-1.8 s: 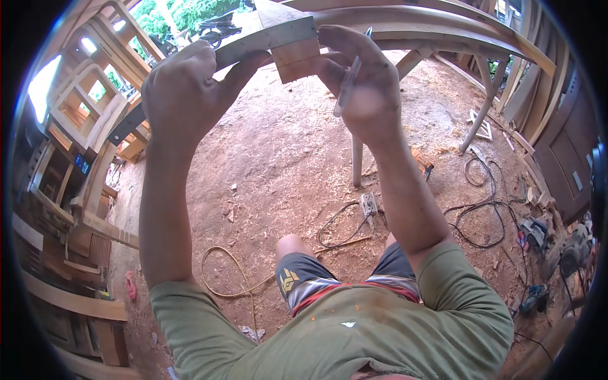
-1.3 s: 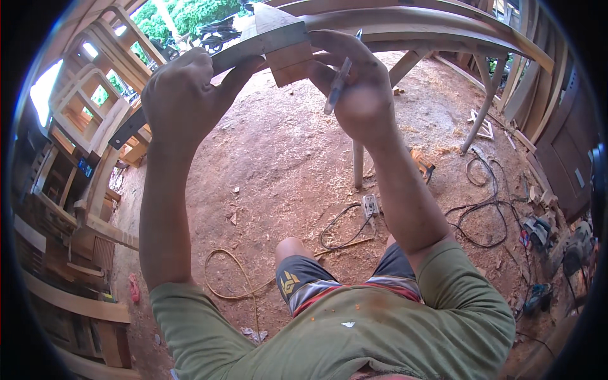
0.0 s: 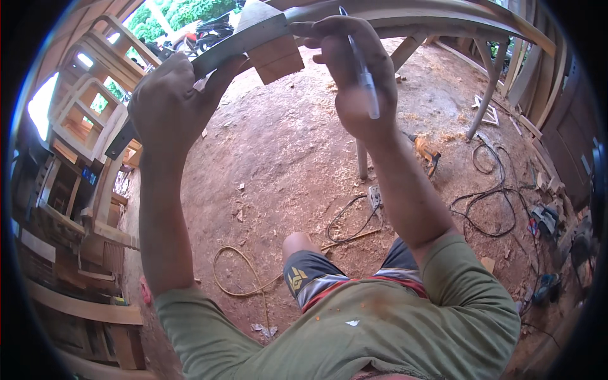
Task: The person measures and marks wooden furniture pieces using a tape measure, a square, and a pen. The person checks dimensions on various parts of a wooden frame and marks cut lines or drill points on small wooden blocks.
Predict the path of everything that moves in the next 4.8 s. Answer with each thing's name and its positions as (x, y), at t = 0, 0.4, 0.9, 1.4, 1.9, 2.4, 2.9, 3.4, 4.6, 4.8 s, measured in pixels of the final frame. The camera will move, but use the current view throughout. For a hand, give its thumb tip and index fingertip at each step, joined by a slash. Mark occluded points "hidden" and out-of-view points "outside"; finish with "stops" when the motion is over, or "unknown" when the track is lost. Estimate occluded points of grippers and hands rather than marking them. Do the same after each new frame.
steel ruler / square: (192, 70) (195, 68) (193, 73) (190, 74) (193, 72) (193, 71) (194, 71) (219, 74) (232, 84) (231, 87)
clear ballpoint pen: (362, 66) (400, 70) (368, 71) (355, 79) (362, 78) (361, 81) (368, 73) (370, 65) stops
left hand: (242, 67)/(188, 90) (241, 66)/(189, 89) (251, 69)/(194, 86) (247, 68)/(195, 80) (247, 69)/(192, 83) (244, 67)/(188, 89) (246, 67)/(191, 86) (249, 16)/(249, 55) (249, 14)/(263, 44) (248, 16)/(261, 43)
right hand: (333, 40)/(319, 25) (357, 31)/(337, 13) (305, 45)/(299, 30) (288, 57)/(298, 52) (285, 52)/(299, 47) (280, 55)/(299, 50) (286, 54)/(296, 48) (285, 50)/(294, 43) (293, 51)/(304, 44) (294, 50)/(302, 43)

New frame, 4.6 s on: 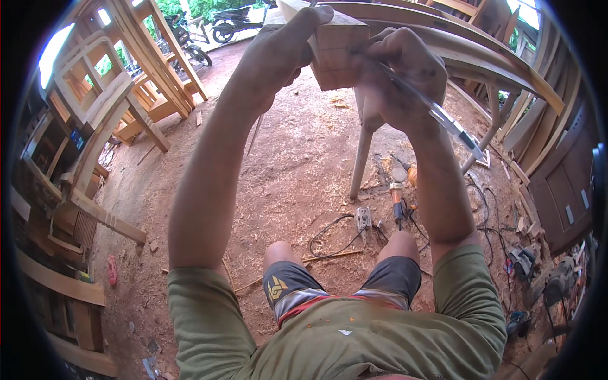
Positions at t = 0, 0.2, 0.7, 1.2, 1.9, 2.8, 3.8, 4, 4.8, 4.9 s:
steel ruler / square: (275, 76) (273, 78) (259, 73) (248, 61) (249, 61) (248, 63) stops
clear ballpoint pen: (427, 104) (427, 102) (419, 120) (401, 143) (403, 134) (417, 132) (438, 140) (417, 134) (415, 129) (415, 129)
left hand: (319, 11)/(320, 45) (316, 11)/(318, 43) (301, 70)/(256, 83) (295, 73)/(240, 73) (288, 75)/(242, 77) (289, 74)/(255, 70) (292, 75)/(252, 74) (295, 75)/(249, 76) stops
right hand: (353, 63)/(366, 60) (355, 63)/(365, 59) (376, 80)/(376, 62) (359, 91)/(361, 60) (362, 92)/(365, 60) (386, 79)/(375, 60) (407, 83)/(403, 62) (368, 86)/(374, 79) (359, 83)/(368, 82) (357, 84)/(366, 82)

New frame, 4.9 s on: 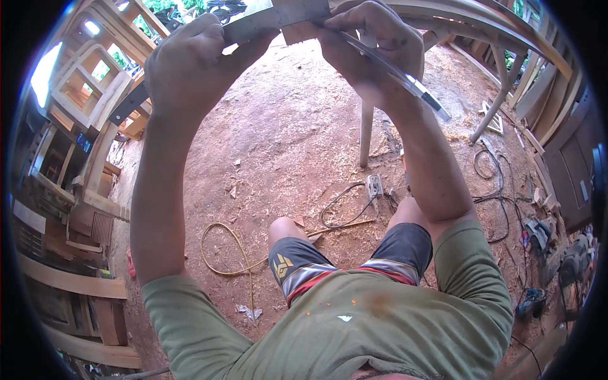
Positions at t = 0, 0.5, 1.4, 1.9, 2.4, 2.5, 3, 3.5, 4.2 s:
steel ruler / square: (221, 36) (221, 34) (224, 34) (255, 33) (278, 34) (286, 32) (287, 37) (290, 39) (291, 43)
clear ballpoint pen: (399, 74) (399, 72) (400, 71) (421, 69) (420, 61) (416, 60) (420, 62) (423, 57) (439, 75)
left hand: (269, 36)/(223, 44) (268, 36)/(221, 49) (271, 37)/(220, 54) outside/(209, 18) outside outside outside stops
right hand: (328, 36)/(336, 30) (327, 35)/(334, 28) (330, 34)/(336, 29) (340, 27)/(341, 19) (332, 30)/(333, 24) (333, 26)/(338, 29) (336, 28)/(337, 21) (341, 25)/(340, 19) (361, 34)/(360, 31)

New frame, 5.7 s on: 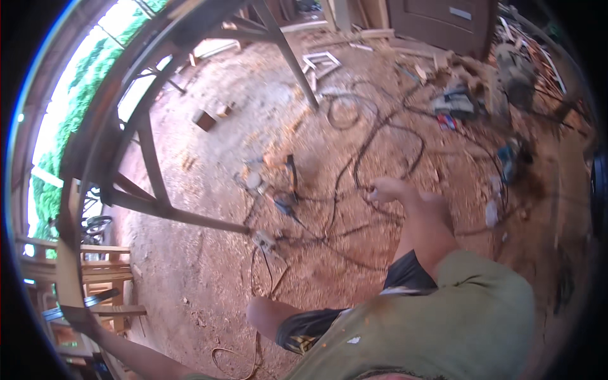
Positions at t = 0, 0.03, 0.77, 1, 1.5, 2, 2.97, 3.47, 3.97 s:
steel ruler / square: (87, 303) (89, 303) hidden hidden hidden (190, 35) (182, 47) (200, 44) (193, 22)
clear ballpoint pen: (373, 194) (374, 187) (458, 99) (479, 74) outside outside outside hidden hidden
right hand: (367, 194)/(370, 191) (370, 188)/(372, 186) (418, 168)/(420, 171) (468, 71)/(471, 77) outside outside outside unknown

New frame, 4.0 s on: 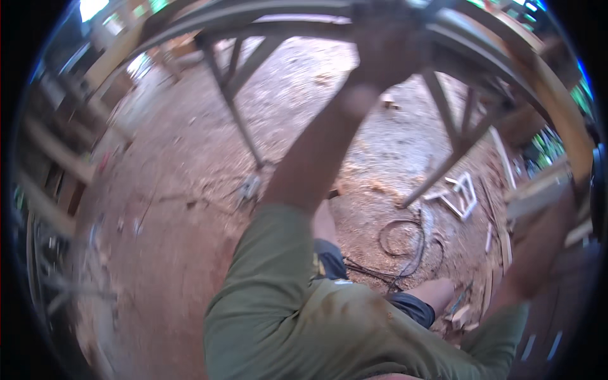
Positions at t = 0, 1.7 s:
steel ruler / square: (404, 33) (560, 109)
left hand: (418, 33)/(421, 17) (570, 144)/(566, 132)

